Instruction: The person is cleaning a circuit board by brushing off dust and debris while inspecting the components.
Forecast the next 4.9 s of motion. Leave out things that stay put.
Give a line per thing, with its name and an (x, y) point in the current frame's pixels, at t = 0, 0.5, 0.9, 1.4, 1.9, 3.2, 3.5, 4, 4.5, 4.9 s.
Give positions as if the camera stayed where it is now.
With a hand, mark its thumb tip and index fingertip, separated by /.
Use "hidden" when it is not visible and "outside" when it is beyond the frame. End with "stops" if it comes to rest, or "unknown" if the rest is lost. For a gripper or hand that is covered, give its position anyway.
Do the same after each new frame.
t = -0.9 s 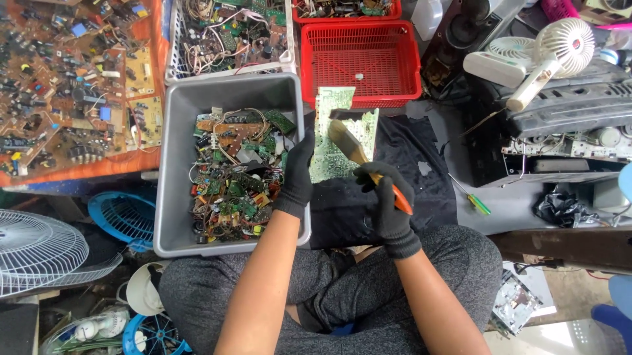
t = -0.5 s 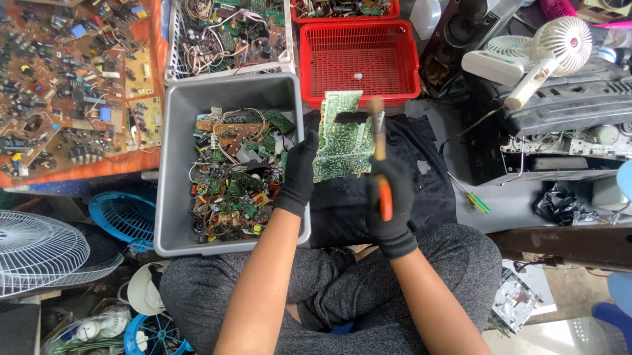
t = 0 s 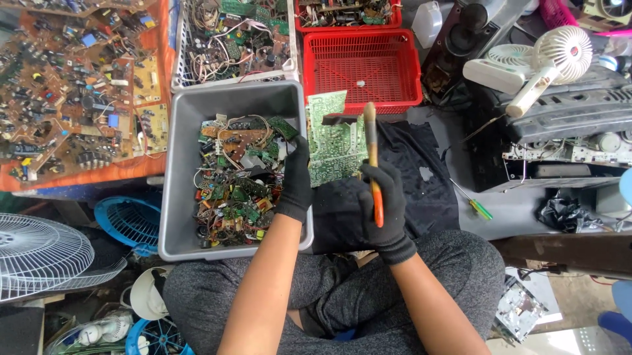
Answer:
paintbrush with orange handle: (374, 164) (379, 169) (344, 191) (345, 191) (346, 193) (354, 182) (357, 179) (379, 171) (376, 168) (387, 169)
left hand: (298, 141)/(314, 141) (297, 139)/(303, 135) (312, 129)/(312, 131) (299, 135)/(317, 135) (315, 138)/(311, 139) (308, 136)/(313, 138) (311, 134)/(313, 138) (312, 137)/(310, 142) (310, 135)/(310, 135) (306, 135)/(306, 139)
right hand: (358, 193)/(364, 167) (378, 169)/(378, 169) (334, 207)/(336, 198) (337, 206)/(338, 199) (348, 190)/(349, 188) (353, 191)/(346, 190) (364, 186)/(354, 189) (392, 171)/(379, 178) (365, 174)/(363, 175) (384, 168)/(376, 173)

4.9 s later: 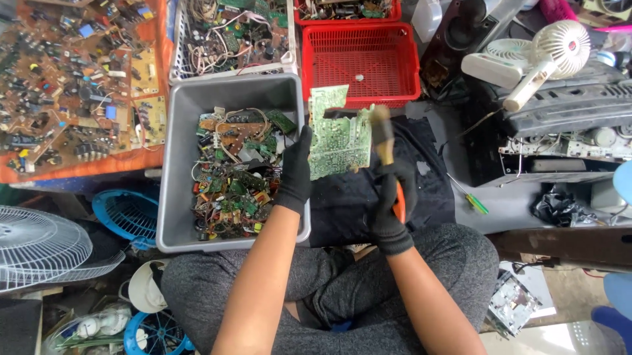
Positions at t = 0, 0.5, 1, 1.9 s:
paintbrush with orange handle: (389, 165) (353, 179) (380, 166) (371, 166)
right hand: (386, 164)/(378, 169) (352, 178)/(342, 182) (372, 175)/(374, 171) (379, 165)/(367, 170)

